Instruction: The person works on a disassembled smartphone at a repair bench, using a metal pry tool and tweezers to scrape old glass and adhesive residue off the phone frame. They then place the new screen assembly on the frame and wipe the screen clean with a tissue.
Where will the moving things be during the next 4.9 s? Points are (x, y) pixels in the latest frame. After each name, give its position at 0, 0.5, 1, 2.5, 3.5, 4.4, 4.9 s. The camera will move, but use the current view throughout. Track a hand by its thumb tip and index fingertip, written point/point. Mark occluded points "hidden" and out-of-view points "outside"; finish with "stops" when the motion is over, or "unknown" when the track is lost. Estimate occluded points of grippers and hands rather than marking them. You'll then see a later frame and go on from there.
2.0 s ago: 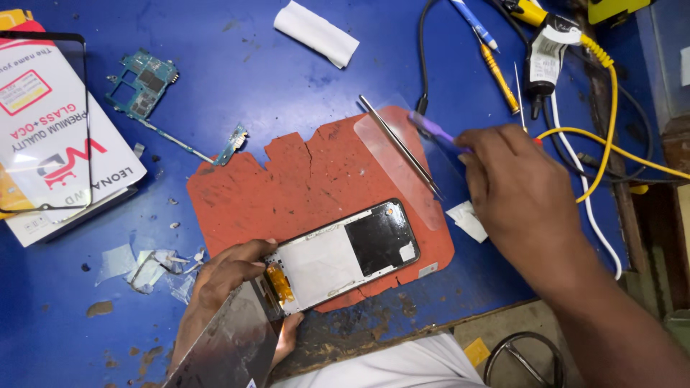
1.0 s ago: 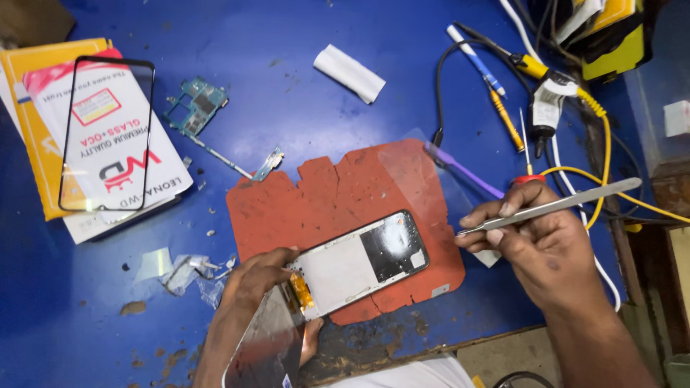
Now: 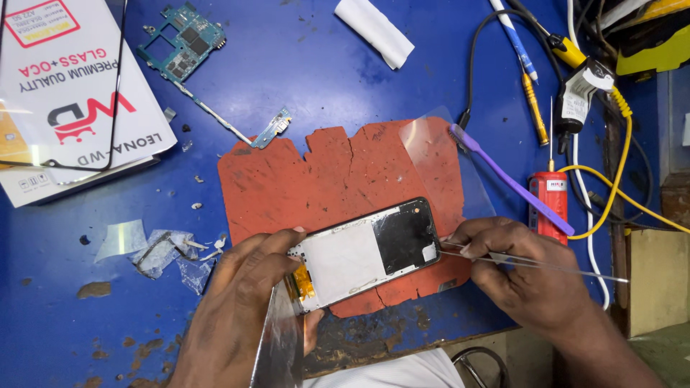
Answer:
metal tweezers: (534, 265) (514, 276) (516, 266) (553, 194) (509, 231) (497, 243) (484, 254)
phone screen assembly: (280, 341) (286, 341) (290, 341) (284, 334) (288, 349) (295, 352) (292, 344)
left hand: (301, 310)/(291, 259) (272, 290)/(293, 260) (280, 289)/(290, 258) (305, 308)/(293, 260) (279, 301)/(289, 263) (312, 310)/(287, 256) (299, 308)/(288, 262)
right hand: (472, 263)/(476, 248) (460, 274)/(462, 253) (459, 267)/(461, 244) (507, 242)/(503, 221) (460, 253)/(465, 230) (454, 267)/(453, 249) (449, 273)/(455, 252)

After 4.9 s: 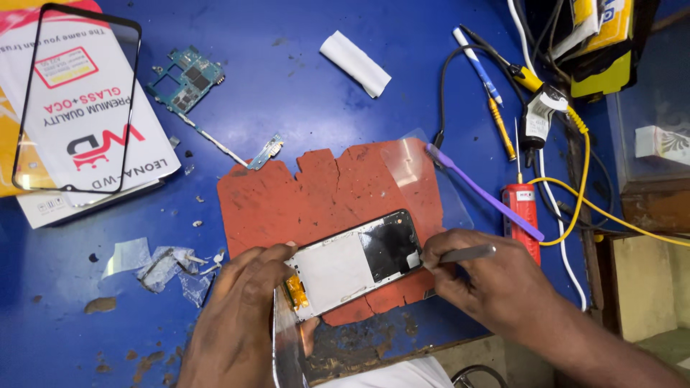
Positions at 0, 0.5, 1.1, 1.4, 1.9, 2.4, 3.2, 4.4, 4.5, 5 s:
metal tweezers: (460, 255) (493, 258) (498, 270) (464, 290) (463, 291) (409, 321) (427, 305) (483, 268) (487, 271) (489, 271)
phone screen assembly: (288, 343) (286, 351) (286, 354) (288, 355) (290, 360) (291, 366) (281, 348) (288, 355) stops
left hand: (294, 310)/(284, 267) (277, 304)/(288, 260) (264, 289)/(291, 267) (275, 301)/(285, 258) (313, 324)/(279, 268) (308, 325)/(270, 277) (288, 321)/(272, 276) (314, 323)/(277, 274) stops
right hand: (431, 276)/(434, 256) (444, 274)/(446, 260) (437, 280)/(437, 267) (407, 293)/(409, 286) (395, 297)/(395, 291) (359, 324)/(356, 309) (375, 302)/(377, 289) (429, 260)/(434, 248) stops

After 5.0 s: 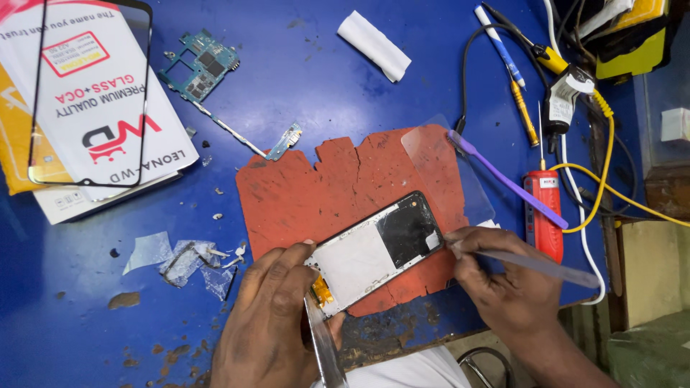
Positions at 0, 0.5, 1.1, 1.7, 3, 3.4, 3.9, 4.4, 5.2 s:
metal tweezers: (522, 261) (517, 254) (498, 261) (482, 286) (527, 253) (521, 239) (529, 228) (520, 221) (506, 215)
left hand: (345, 313)/(308, 267) (341, 315)/(309, 267) (325, 308)/(308, 268) (304, 288)/(307, 270) (342, 310)/(312, 270) (341, 308)/(312, 266) (344, 312)/(312, 269) (344, 309)/(312, 268) (343, 315)/(314, 266)
right hand: (459, 252)/(464, 240) (460, 250)/(465, 238) (455, 251)/(460, 242) (440, 279)/(447, 268) (462, 246)/(467, 236) (459, 235)/(462, 225) (462, 227)/(468, 218) (451, 218)/(458, 209) (441, 201)/(441, 197)

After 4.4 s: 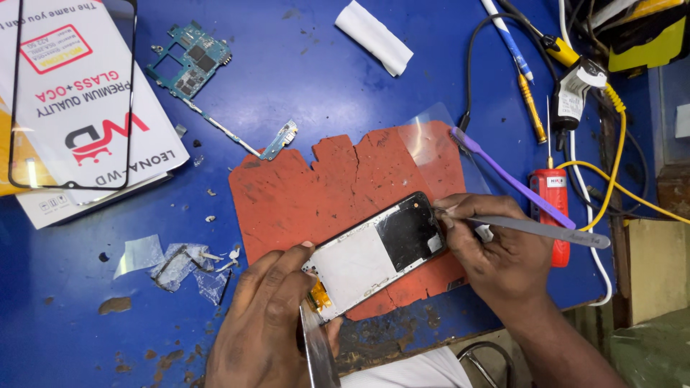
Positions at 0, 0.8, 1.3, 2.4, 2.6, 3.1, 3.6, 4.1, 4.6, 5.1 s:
metal tweezers: (524, 225) (510, 220) (546, 195) (516, 223) (511, 233) (497, 247) (428, 293) (436, 276) (388, 298) (428, 276)
smartphone frame: (374, 258) (372, 258) (374, 258) (375, 256) (377, 257) (371, 260) (356, 268) (356, 266) (371, 236) (354, 266)
phone screen assembly: (319, 347) (327, 349) (327, 351) (321, 347) (319, 343) (318, 345) (326, 364) (324, 359) stops
left hand: (340, 316)/(306, 275) (339, 321)/(307, 273) (344, 320)/(307, 270) (340, 320)/(308, 276) (327, 310)/(306, 272) (341, 319)/(310, 275) (335, 327)/(306, 280) (334, 327)/(304, 278) (330, 329)/(301, 277) (335, 323)/(302, 277)
right hand: (452, 221)/(459, 212) (442, 203)/(442, 200) (468, 202)/(477, 190) (444, 209)/(453, 191) (441, 211)/(445, 197) (433, 222)/(428, 210) (376, 259)/(371, 245) (360, 265)/(353, 238) (333, 279)/(322, 256) (365, 260)/(359, 238)

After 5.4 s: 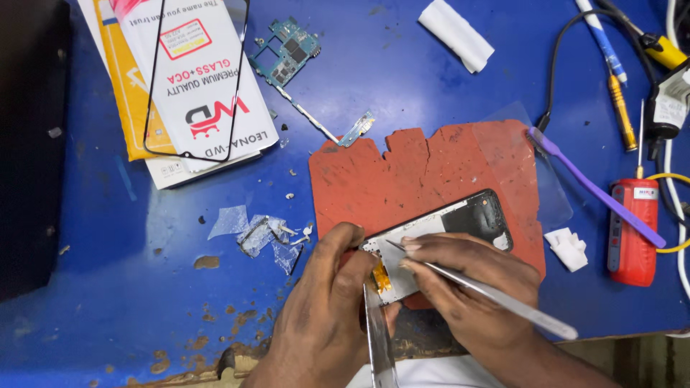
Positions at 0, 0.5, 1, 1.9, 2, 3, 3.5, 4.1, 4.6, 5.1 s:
purple toothbrush: (596, 191) (596, 191) (596, 191) (596, 191) (596, 191) (596, 191) (596, 191) (596, 191) (578, 173) (604, 166)
metal tweezers: (482, 289) (452, 291) (464, 295) (462, 301) (490, 296) (512, 288) (554, 263) (569, 255) (546, 192) (526, 138)
smartphone frame: (431, 232) (436, 226) (439, 223) (437, 222) (413, 252) (431, 250) (434, 247) (438, 251) (428, 251) (441, 260)
phone screen assembly: (381, 337) (380, 336) (381, 334) (380, 333) (379, 333) (382, 332) (374, 332) (376, 335) (354, 315) (357, 320)
left hand: (395, 305)/(367, 253) (396, 307)/(369, 251) (395, 308)/(366, 250) (393, 306)/(368, 247) (395, 304)/(369, 249) (393, 309)/(372, 249) (360, 281)/(370, 249) (384, 315)/(368, 243) (348, 251)/(356, 239) (392, 299)/(377, 257)
right hand: (416, 265)/(418, 248) (391, 267)/(397, 252) (398, 266)/(404, 254) (399, 265)/(406, 252) (417, 253)/(424, 243) (435, 241)/(444, 235) (490, 215)/(502, 214) (513, 215)/(523, 211) (587, 182)/(603, 167) (616, 182)/(623, 157)

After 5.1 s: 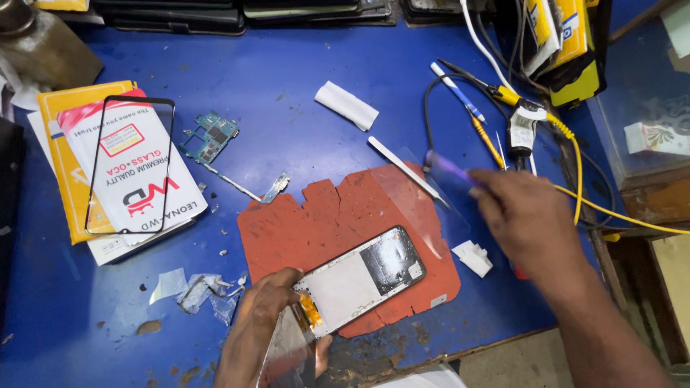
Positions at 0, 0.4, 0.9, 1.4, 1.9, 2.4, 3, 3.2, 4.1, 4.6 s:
purple toothbrush: (474, 182) (366, 269) (463, 209) (447, 224) (462, 267) (487, 255) (481, 277) (466, 258) (398, 288) (375, 295)
phone screen assembly: (289, 350) (302, 367) (300, 361) (290, 361) (287, 364) (285, 362) (287, 359) (286, 361) (288, 367) (292, 365)
left hand: (324, 326)/(298, 288) (319, 352)/(288, 292) (291, 342)/(292, 287) (316, 320)/(296, 280) (307, 310)/(299, 293) (334, 333)/(297, 288) (333, 330)/(296, 286) (331, 329)/(295, 286) (329, 333)/(300, 290) (325, 315)/(312, 265)
right hand: (475, 192)/(473, 174) (386, 276)/(374, 264) (471, 227)/(459, 215) (463, 239)/(462, 229) (472, 280)/(463, 263) (496, 271)/(482, 256) (490, 284)/(490, 272) (490, 281)/(487, 269) (438, 303)/(434, 289) (411, 309)/(408, 293)

